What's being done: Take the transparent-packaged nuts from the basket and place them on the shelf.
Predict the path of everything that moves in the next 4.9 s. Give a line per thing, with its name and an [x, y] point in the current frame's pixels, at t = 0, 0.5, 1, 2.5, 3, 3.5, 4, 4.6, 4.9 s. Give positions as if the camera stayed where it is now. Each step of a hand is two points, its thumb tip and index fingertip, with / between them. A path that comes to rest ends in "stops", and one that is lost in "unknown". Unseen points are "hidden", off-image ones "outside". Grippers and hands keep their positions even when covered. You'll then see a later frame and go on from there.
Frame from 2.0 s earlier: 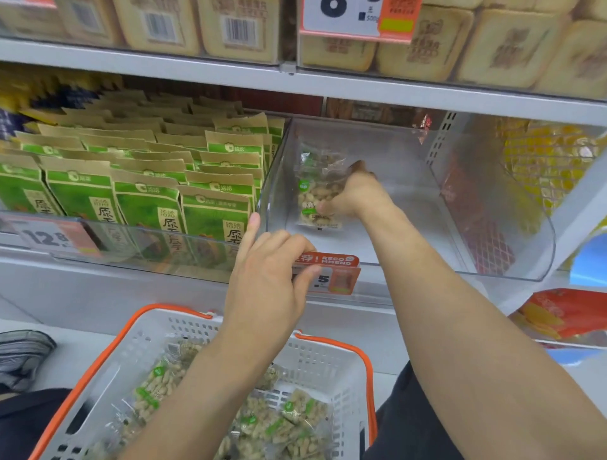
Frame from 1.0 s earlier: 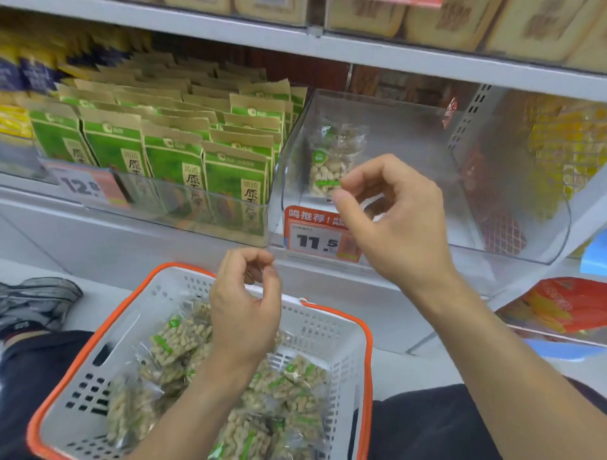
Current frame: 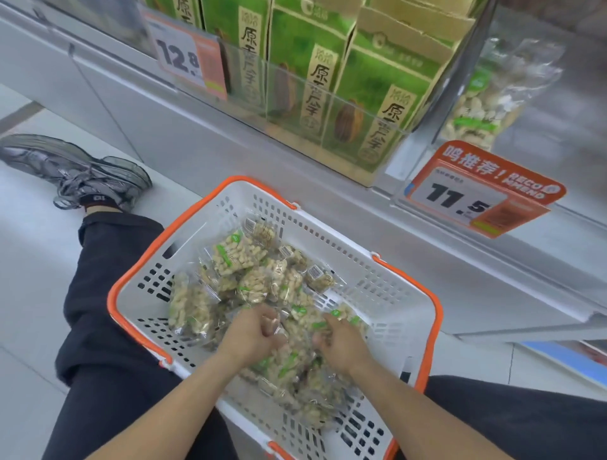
clear packets of nuts: hidden [292, 334] [273, 291] outside [512, 106] [489, 132] [489, 124] stops
left hand: [286, 336]/[278, 319] [259, 304]/[253, 300] [236, 274]/[239, 290] [559, 152]/[530, 39] [466, 179]/[464, 153] [463, 182]/[465, 158] [392, 195]/[389, 185] [247, 302]/[235, 276] [260, 286]/[246, 265]
right hand: [311, 335]/[323, 312] [306, 321]/[320, 328] [303, 285]/[301, 255] outside [499, 118]/[543, 97] [469, 154]/[527, 117] [564, 107]/[594, 98] [312, 286]/[314, 271] [304, 290]/[316, 263]

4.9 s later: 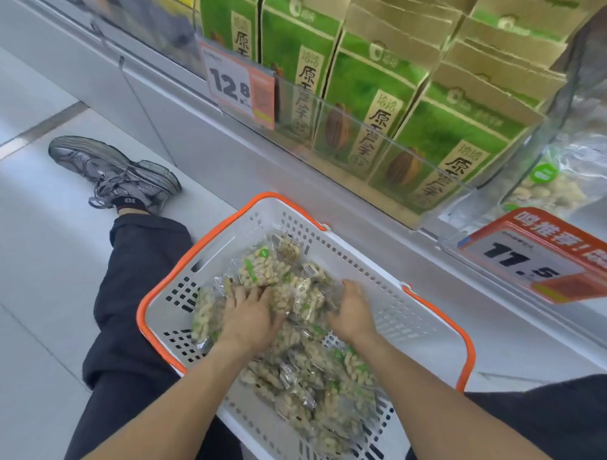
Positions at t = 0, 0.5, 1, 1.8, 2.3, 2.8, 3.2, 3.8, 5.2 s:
clear packets of nuts: hidden [306, 310] [308, 313] [318, 310] [336, 308] [334, 297] [342, 295] outside [570, 198]
left hand: [284, 307]/[270, 283] [289, 316]/[285, 310] [299, 324]/[275, 295] [314, 329]/[274, 284] [320, 284]/[307, 277] [331, 286]/[318, 267] [373, 319]/[338, 275] outside [477, 239]/[493, 214]
right hand: [327, 314]/[340, 286] [332, 317]/[335, 328] [323, 333]/[352, 313] [344, 330]/[364, 291] [372, 339]/[369, 280] [351, 319]/[354, 249] [348, 338]/[359, 223] outside outside

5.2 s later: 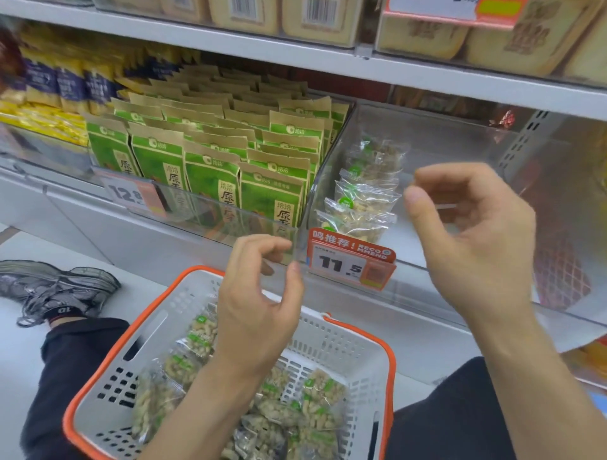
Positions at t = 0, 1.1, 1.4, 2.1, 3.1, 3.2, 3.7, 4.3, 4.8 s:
clear packets of nuts: hidden hidden [259, 399] [247, 345] [242, 338] [242, 333] [324, 265] [458, 196] [433, 188]
left hand: [293, 260]/[289, 242] [236, 412]/[216, 389] [224, 424]/[209, 395] [245, 380]/[217, 342] [235, 340]/[239, 305] [234, 328]/[242, 296] [330, 249]/[308, 226] [344, 257]/[339, 225] [341, 255]/[338, 226]
right hand: [410, 191]/[415, 180] [326, 401]/[329, 381] [286, 392]/[305, 387] [237, 378]/[271, 322] [244, 376]/[267, 300] [241, 376]/[271, 296] [321, 312]/[327, 220] [445, 210]/[475, 168] [425, 196]/[444, 170]

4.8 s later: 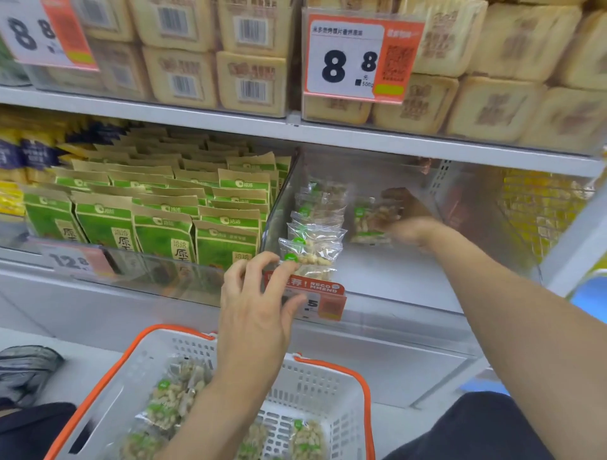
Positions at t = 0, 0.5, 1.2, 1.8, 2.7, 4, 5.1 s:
clear packets of nuts: [376, 220] [368, 215] [364, 209] stops
clear packets of nuts: hidden hidden hidden hidden [254, 458] [231, 399] [395, 230]
left hand: [299, 296]/[293, 269] [301, 296]/[292, 271] [296, 292]/[277, 259] outside outside [214, 437]/[194, 388] [313, 304]/[299, 267]
right hand: [370, 228]/[383, 203] [363, 224]/[378, 207] [388, 221]/[396, 207] outside [292, 452]/[294, 431] [230, 426]/[245, 373] [386, 245]/[418, 215]

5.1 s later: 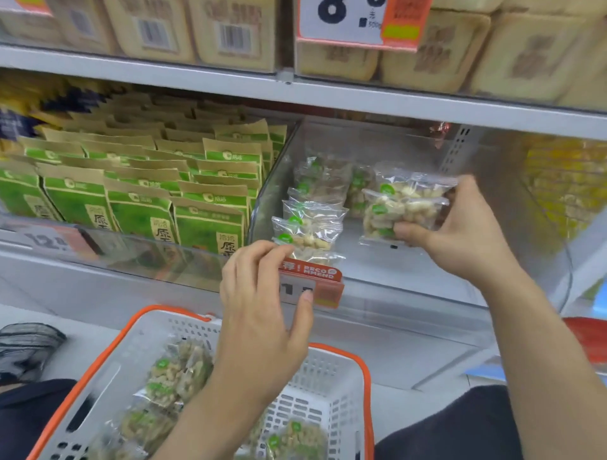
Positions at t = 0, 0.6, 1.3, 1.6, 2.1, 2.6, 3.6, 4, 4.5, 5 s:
clear packets of nuts: [403, 209] [375, 227] [365, 221] [365, 215] stops
clear packets of nuts: hidden hidden hidden hidden hidden hidden [231, 459] [224, 446] [189, 385] [203, 382]
left hand: [307, 291]/[293, 249] [302, 293]/[304, 254] [307, 302]/[298, 242] [275, 314]/[267, 284] outside/[226, 449] outside/[229, 441] outside outside/[208, 449] [199, 397]/[184, 384] [240, 420]/[192, 344]
right hand: [391, 226]/[430, 192] [369, 232]/[397, 206] [384, 203]/[412, 189] [373, 204]/[378, 193] [259, 398]/[261, 397] [292, 447]/[307, 406] outside/[256, 434] outside/[237, 402] [175, 440]/[194, 323] [230, 397]/[252, 337]

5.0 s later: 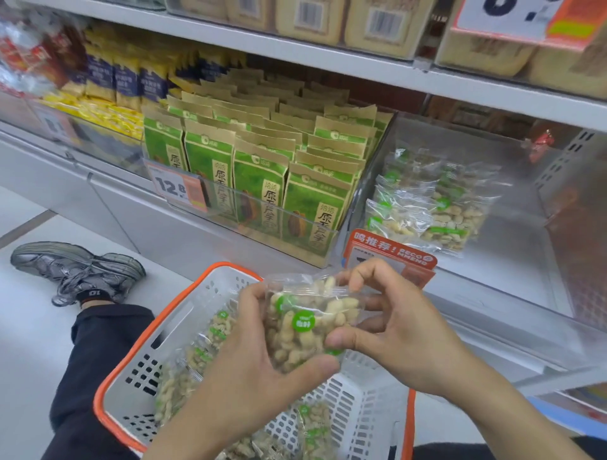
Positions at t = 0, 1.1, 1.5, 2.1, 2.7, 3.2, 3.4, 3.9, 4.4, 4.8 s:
clear packets of nuts: [311, 322] [507, 225] [462, 234] [454, 237] [458, 239] [461, 239] [461, 239] hidden hidden hidden
clear packets of nuts: hidden hidden hidden hidden hidden hidden [242, 330] [235, 329] [246, 337] [258, 355]
left hand: [338, 362]/[295, 292] [410, 266]/[399, 220] [407, 269]/[398, 226] [403, 272]/[394, 235] [396, 263]/[396, 232] [300, 318]/[302, 311] [243, 358]/[234, 351] [224, 335]/[216, 314] [242, 343]/[219, 336] [257, 367]/[234, 344]
right hand: [324, 343]/[350, 298] [492, 236]/[528, 189] [449, 236]/[478, 200] [437, 251]/[476, 200] [449, 250]/[506, 207] [362, 281]/[369, 273] [302, 332]/[302, 329] [242, 341]/[263, 313] [259, 338]/[272, 315] [260, 383]/[289, 342]

